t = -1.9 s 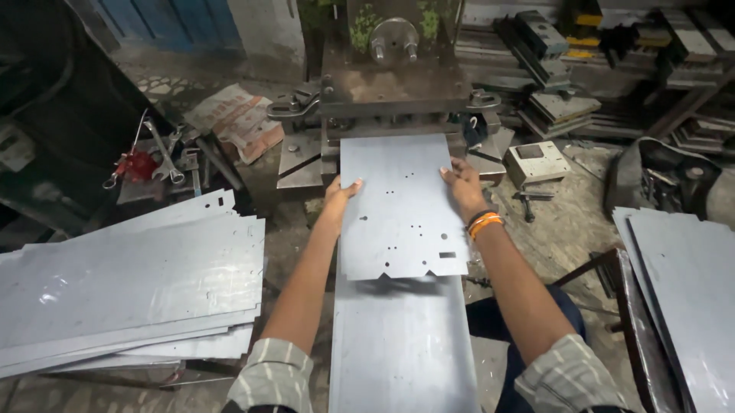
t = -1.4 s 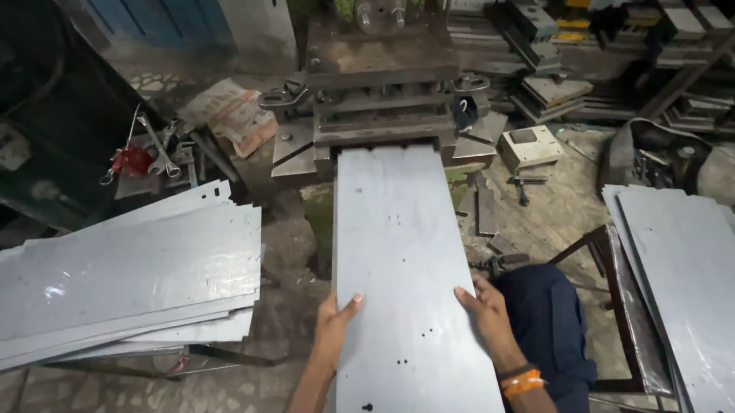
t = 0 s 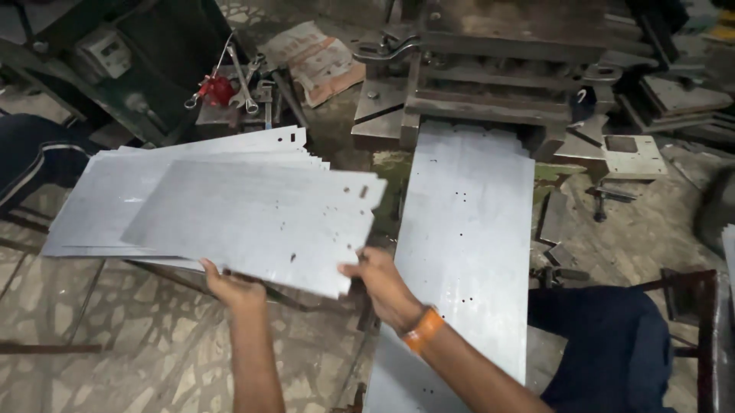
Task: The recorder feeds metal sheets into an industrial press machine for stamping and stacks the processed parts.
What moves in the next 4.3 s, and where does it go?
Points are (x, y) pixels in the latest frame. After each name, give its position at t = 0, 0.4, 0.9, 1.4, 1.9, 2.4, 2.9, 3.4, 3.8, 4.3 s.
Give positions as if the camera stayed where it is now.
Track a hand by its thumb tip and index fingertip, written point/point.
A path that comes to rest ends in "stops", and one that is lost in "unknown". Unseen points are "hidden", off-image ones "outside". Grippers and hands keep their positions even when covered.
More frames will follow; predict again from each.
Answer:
punched grey metal sheet: (258, 224) (368, 291) (505, 270) (509, 236) (500, 170) (508, 169) (496, 165) (496, 170) (506, 176) (509, 283)
left hand: (192, 251)/(218, 258) (308, 292)/(306, 282) (452, 253)/(444, 241) (432, 224)/(438, 225) (464, 134)/(454, 131) (470, 133)/(461, 130) (462, 131)/(452, 129) (466, 132)/(454, 134) (476, 143)/(461, 133) (447, 317)/(440, 285)
right hand: (337, 266)/(343, 261) (524, 268)/(481, 266) (560, 267)/(559, 260) (565, 221)/(570, 213) (560, 133)/(561, 127) (565, 130)/(568, 128) (556, 135)/(560, 132) (550, 137)/(556, 132) (567, 145)/(573, 138) (571, 327)/(577, 292)

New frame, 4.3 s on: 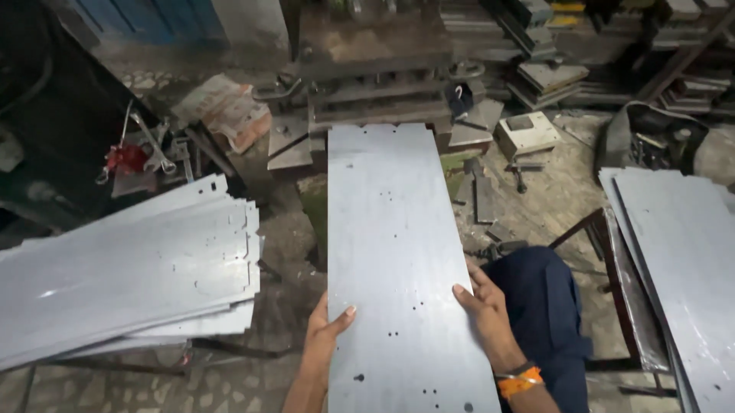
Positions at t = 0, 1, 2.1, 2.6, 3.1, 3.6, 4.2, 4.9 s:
punched grey metal sheet: (400, 270) (408, 282) stops
punched grey metal sheet: (124, 275) (104, 297) (299, 306) (408, 252) (398, 233) (403, 224) (399, 169) (398, 168)
left hand: (352, 316)/(347, 289) (209, 263)/(175, 259) (241, 334)/(238, 323) (361, 266)/(364, 254) (352, 276)/(349, 248) (342, 244)/(348, 238) (362, 146)/(355, 142) (360, 143)/(353, 141)
right hand: (455, 292)/(457, 261) (318, 266)/(311, 248) (411, 252)/(384, 265) (470, 250)/(468, 235) (459, 240)/(458, 227) (460, 204)/(465, 191) (439, 120)/(439, 116) (435, 121)/(444, 121)

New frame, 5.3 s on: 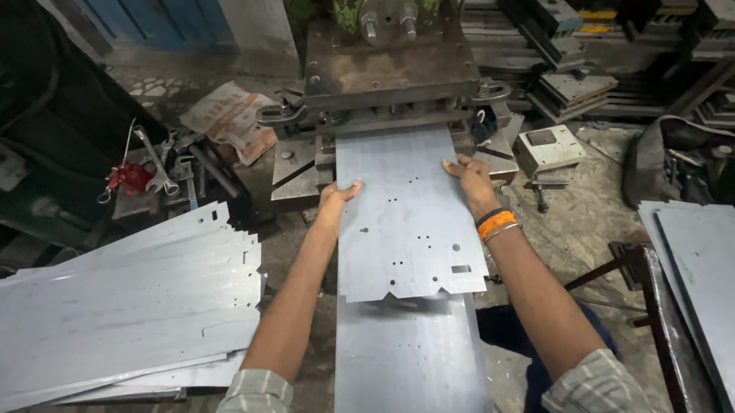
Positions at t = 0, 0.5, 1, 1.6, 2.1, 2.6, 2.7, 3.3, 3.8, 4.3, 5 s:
punched grey metal sheet: (404, 209) (402, 210) (404, 209) (408, 211) (411, 289) (400, 358) (396, 353) (424, 356) stops
punched grey metal sheet: (129, 312) (129, 312) (129, 312) (129, 312) (129, 312) (129, 312) (129, 312) (98, 338) (162, 329) (326, 330) (410, 250)
left hand: (360, 186)/(353, 181) (360, 187)/(353, 181) (360, 186)/(352, 181) (366, 184)/(357, 179) (342, 266)/(345, 256) (356, 321)/(351, 308) (323, 312)/(320, 301) (230, 313)/(196, 304) (70, 393)/(103, 379) (228, 352)/(224, 338) (324, 238)/(333, 224)
right hand: (445, 165)/(452, 162) (446, 167)/(452, 161) (445, 167)/(453, 160) (442, 166)/(448, 159) (466, 246)/(465, 236) (451, 305)/(454, 297) (442, 298)/(454, 283) (257, 320)/(264, 311) (245, 348)/(258, 325) (419, 331)/(390, 334) (463, 212)/(469, 203)

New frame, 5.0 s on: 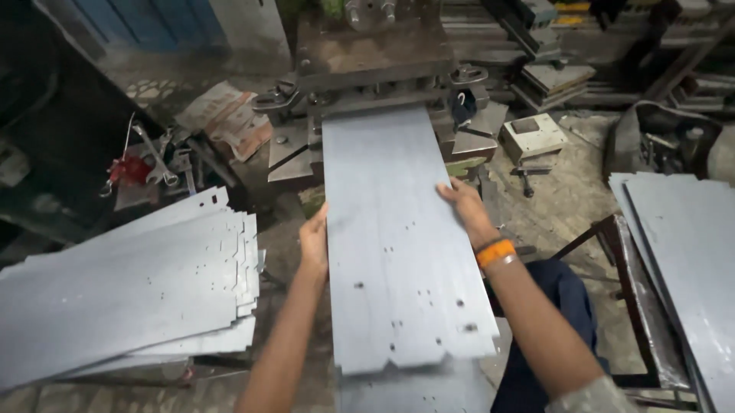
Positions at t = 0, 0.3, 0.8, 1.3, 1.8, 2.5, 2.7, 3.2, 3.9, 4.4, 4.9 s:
punched grey metal sheet: (396, 229) (394, 199) (396, 191) (394, 190) (391, 189) (397, 196) (404, 238) (409, 314) (410, 327) stops
punched grey metal sheet: (121, 296) (121, 296) (121, 296) (121, 296) (121, 296) (121, 296) (121, 296) (121, 296) (82, 325) (125, 340) (239, 350)
left hand: (314, 218)/(322, 206) (350, 177)/(341, 173) (352, 163)/(346, 162) (351, 160)/(343, 161) (351, 158)/(344, 160) (356, 166)/(349, 166) (362, 238)/(353, 235) (353, 351)/(355, 332) (196, 304)/(166, 300) (118, 398)/outside outside/(145, 390)
right hand: (440, 187)/(447, 180) (437, 155)/(435, 147) (431, 140)/(433, 132) (433, 142)/(435, 138) (430, 146)/(434, 141) (435, 150)/(440, 140) (449, 214)/(452, 197) (464, 328)/(463, 298) (261, 315)/(264, 298) (226, 337)/(235, 332) (381, 304)/(367, 336)

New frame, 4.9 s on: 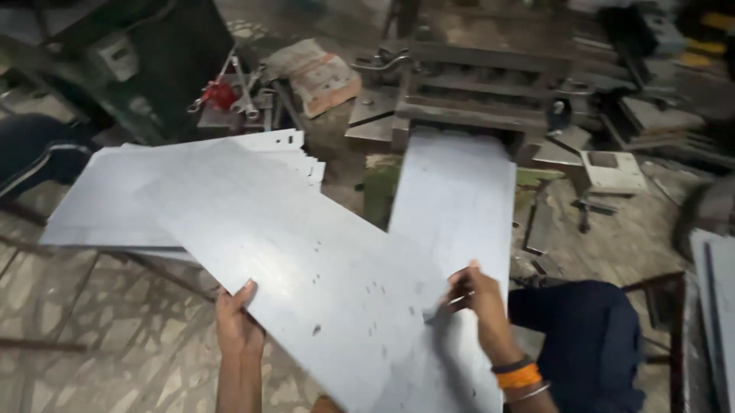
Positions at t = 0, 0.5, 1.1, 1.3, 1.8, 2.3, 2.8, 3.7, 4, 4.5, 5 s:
punched grey metal sheet: (310, 270) (465, 265) (498, 204) (494, 181) (494, 169) (499, 167) (496, 168) (504, 171) (498, 240) (498, 247) (498, 247)
punched grey metal sheet: (115, 201) (115, 201) (115, 201) (115, 201) (115, 201) (115, 201) (115, 201) (115, 201) (115, 201) (115, 201) (236, 201)
left hand: (249, 289)/(245, 269) (410, 275)/(415, 250) (445, 187)/(445, 178) (457, 163)/(448, 149) (457, 139)/(448, 133) (459, 139)/(453, 134) (456, 139)/(448, 134) (464, 143)/(453, 133) (428, 217)/(428, 213) (394, 209)/(376, 188) (350, 236)/(336, 213)
right hand: (476, 261)/(452, 285) (538, 295)/(532, 272) (556, 195)/(555, 191) (557, 166)/(557, 160) (553, 149)/(555, 142) (547, 145)/(550, 139) (543, 149)/(546, 143) (548, 155)/(555, 144) (544, 236)/(546, 229) (511, 249)/(528, 224) (352, 235)/(354, 237)

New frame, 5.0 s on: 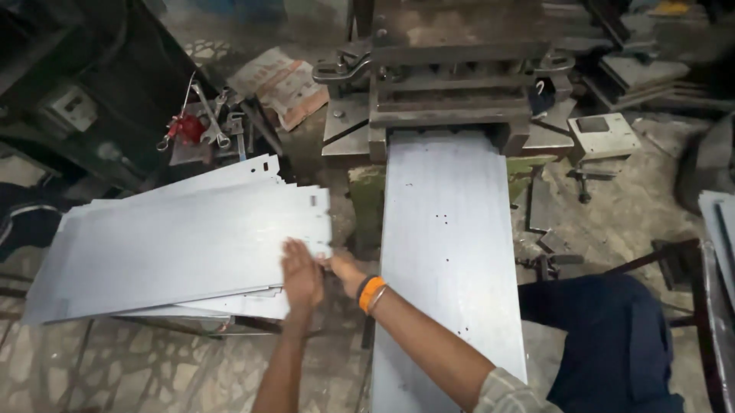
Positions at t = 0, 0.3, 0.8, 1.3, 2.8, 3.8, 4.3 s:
punched grey metal sheet: (184, 250) (211, 238) (350, 297) (451, 276) (452, 172) (447, 174) (451, 184)
left hand: (317, 263)/(298, 241) (225, 294)/(237, 296) (283, 342)/(278, 328) (400, 284)/(394, 266) (414, 143)/(407, 137) (413, 145)/(397, 141) (417, 157)/(407, 149)
right hand: (320, 260)/(324, 260) (325, 252)/(329, 258) (518, 278)/(487, 293) (517, 262)/(520, 258) (507, 134)/(510, 131) (500, 136)/(503, 132) (507, 147)/(511, 136)

